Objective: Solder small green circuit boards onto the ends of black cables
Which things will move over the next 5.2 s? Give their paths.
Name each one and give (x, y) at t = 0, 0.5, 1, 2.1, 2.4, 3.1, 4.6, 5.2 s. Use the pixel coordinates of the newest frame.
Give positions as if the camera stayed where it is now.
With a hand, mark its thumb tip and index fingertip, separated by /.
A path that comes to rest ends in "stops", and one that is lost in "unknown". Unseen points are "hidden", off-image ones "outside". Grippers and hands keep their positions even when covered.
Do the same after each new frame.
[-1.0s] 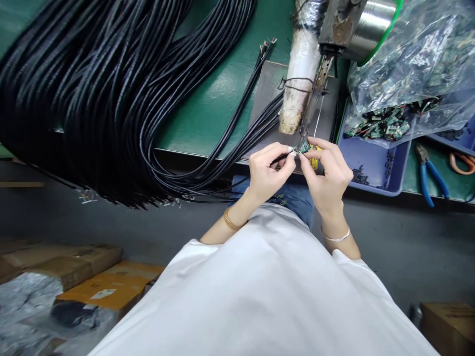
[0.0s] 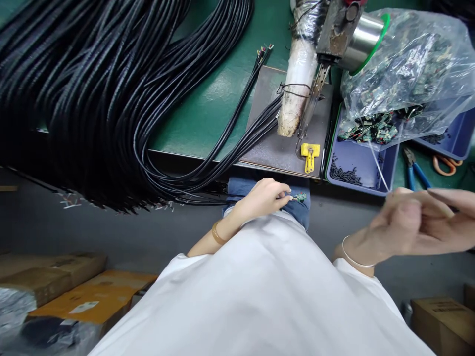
small green circuit board: (300, 198) (276, 199) stops
black cable: (279, 196) (251, 202) (251, 202) hidden hidden hidden hidden hidden
small green circuit board: hidden hidden hidden (353, 148) (315, 163) (310, 164) (305, 158) (300, 154)
black cable: hidden (252, 129) (273, 180) (279, 171) (282, 174) (283, 177) (278, 168) (277, 160)
thin metal rod: (379, 169) hidden hidden (348, 118) (329, 137) (326, 135) (321, 129) (320, 125)
left hand: (290, 197)/(290, 200) (254, 133)/(253, 130) (275, 192)/(275, 181) (295, 174)/(292, 169) (297, 170)/(298, 172) (303, 178)/(296, 185) (298, 165)/(294, 171) (296, 157)/(290, 165)
right hand: (344, 176)/(346, 172) (366, 139)/(368, 139) (370, 149)/(371, 152) (358, 149)/(358, 151) (318, 170)/(320, 173) (314, 170)/(316, 172) (309, 171)/(311, 171) (302, 169)/(302, 172)

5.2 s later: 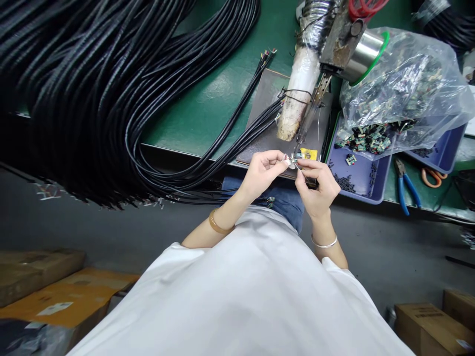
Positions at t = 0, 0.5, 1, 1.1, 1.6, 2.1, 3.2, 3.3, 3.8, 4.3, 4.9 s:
small green circuit board: (297, 158) (298, 154) (298, 154) (298, 154) (297, 156) (299, 154) (292, 174) (297, 183) (294, 179) (293, 181) (295, 169)
black cable: (274, 163) (274, 160) (274, 159) (274, 159) (273, 162) (276, 163) (267, 176) (268, 178) (273, 182) (272, 182) (273, 176)
thin metal rod: (318, 132) (316, 129) (316, 129) (314, 130) (316, 131) (313, 130) (315, 140) (315, 141) (318, 137) (320, 129) (322, 138)
left hand: (293, 162)/(287, 169) (295, 159)/(291, 165) (294, 160)/(291, 166) (294, 160)/(290, 166) (293, 162)/(288, 168) (293, 158)/(287, 166) (287, 175)/(284, 181) (286, 177)/(283, 183) (292, 185)/(290, 187) (293, 184)/(288, 186) (291, 178)/(288, 178)
right hand: (298, 173)/(298, 177) (300, 168)/(298, 170) (299, 169)/(295, 171) (299, 169)/(295, 170) (299, 170)/(298, 173) (299, 168)/(295, 167) (298, 175)/(302, 178) (311, 171)/(308, 173) (296, 180)/(294, 175) (295, 181)/(294, 181) (300, 183)/(294, 172)

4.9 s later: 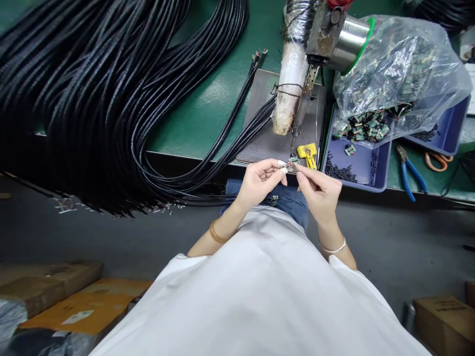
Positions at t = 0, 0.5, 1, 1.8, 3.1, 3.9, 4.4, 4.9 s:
small green circuit board: (293, 162) (293, 166) (294, 167) (297, 170) (298, 150) stops
black cable: (272, 171) (273, 175) (273, 179) (274, 175) (276, 151) stops
thin metal rod: (317, 129) (314, 128) (313, 125) (317, 129) (313, 117) stops
left hand: (290, 171)/(287, 171) (290, 176)/(290, 174) (294, 178)/(289, 175) (293, 177)/(287, 178) (291, 152)/(287, 159) stops
right hand: (300, 175)/(293, 166) (298, 176)/(291, 164) (293, 175)/(294, 178) (301, 168)/(299, 162) (300, 159)/(302, 162) (302, 162)/(302, 165) stops

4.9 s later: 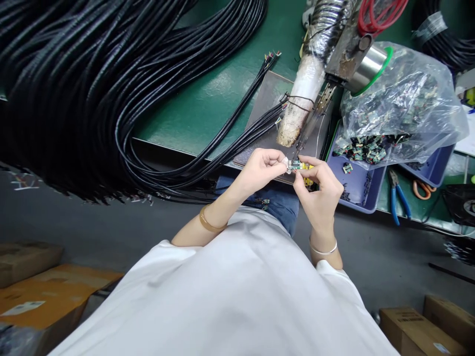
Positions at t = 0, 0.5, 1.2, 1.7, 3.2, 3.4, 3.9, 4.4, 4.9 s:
small green circuit board: (296, 165) (298, 164) (296, 165) (292, 172) (296, 164) (296, 165) (287, 184) (291, 184) (291, 184)
black cable: (274, 162) (274, 163) (275, 162) (271, 173) (274, 164) (274, 165) (263, 177) (269, 184) (270, 185)
thin metal rod: (319, 135) (315, 136) (319, 135) (314, 141) (316, 135) (312, 138) (299, 151) hidden hidden
left hand: (289, 167)/(284, 173) (292, 169)/(288, 172) (292, 168)/(285, 173) (288, 176)/(277, 186) (291, 167)/(283, 177) (289, 170)/(285, 178) (284, 177)/(283, 180) (288, 187)/(287, 189) (288, 184)/(285, 190)
right hand: (299, 175)/(299, 180) (300, 172)/(300, 177) (299, 174)/(299, 179) (298, 177)/(298, 182) (299, 173)/(298, 179) (300, 171)/(300, 175) (291, 188)/(295, 189) (296, 189)/(290, 182) (295, 190)/(290, 180)

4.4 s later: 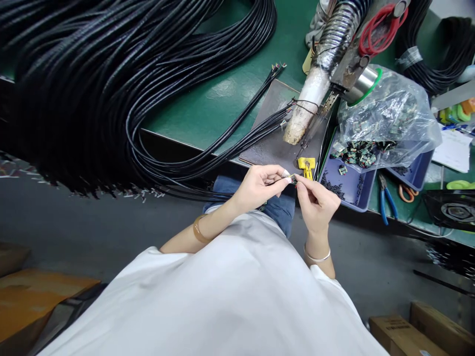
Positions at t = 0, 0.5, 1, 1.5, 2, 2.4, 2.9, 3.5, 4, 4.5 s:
small green circuit board: (294, 179) (293, 180) (296, 184) (293, 183) (298, 172) (299, 169) (299, 163) (300, 161) (298, 165) (294, 173)
black cable: (274, 179) (274, 181) (276, 184) (275, 182) (276, 173) (278, 168) (277, 164) (278, 162) (277, 165) (274, 172)
thin metal rod: hidden hidden hidden hidden (322, 148) (322, 146) (321, 140) (318, 137) (321, 144) (318, 142)
left hand: (292, 181)/(290, 184) (291, 179)/(287, 185) (293, 187)/(289, 191) (292, 183)/(288, 187) (292, 173)/(290, 177) (295, 168)/(292, 172) (292, 165)/(291, 170) (290, 164)/(290, 168) (289, 165)/(289, 171) (290, 174)/(290, 175)
right hand: (298, 185)/(293, 177) (297, 186)/(292, 177) (300, 182)/(292, 180) (295, 185)/(296, 188) (306, 178)/(308, 180) (302, 172)/(303, 175) (300, 169)/(301, 172) (299, 168)/(298, 171) (299, 171)/(297, 176) (296, 173)/(299, 176)

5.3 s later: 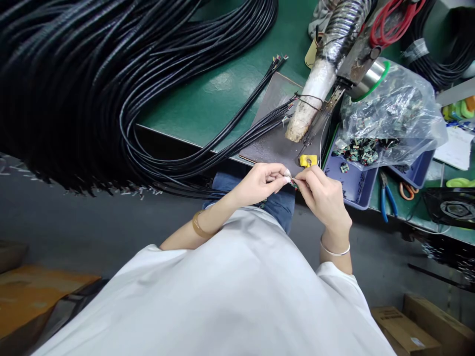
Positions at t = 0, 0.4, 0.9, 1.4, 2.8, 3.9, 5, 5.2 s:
small green circuit board: (294, 183) (292, 177) (298, 174) (296, 169) (301, 163) (299, 169) (298, 164) (298, 163)
black cable: (273, 177) (272, 174) (277, 177) (276, 171) (282, 163) (278, 170) (279, 165) (279, 164)
thin metal rod: (321, 144) (321, 145) (338, 161) (320, 139) (323, 135) (324, 142) (326, 133) (326, 133)
left hand: (292, 181)/(286, 184) (294, 176)/(288, 178) (290, 178)/(289, 178) (290, 170)/(291, 169) (293, 160)/(293, 164) (293, 168)/(291, 170) (292, 161)/(290, 167) (293, 160)/(291, 167)
right hand: (295, 181)/(296, 182) (302, 183)/(299, 178) (349, 178)/(353, 169) (299, 172)/(299, 175) (301, 172)/(302, 175) (305, 178)/(308, 176) (300, 171)/(300, 176) (301, 170)/(301, 175)

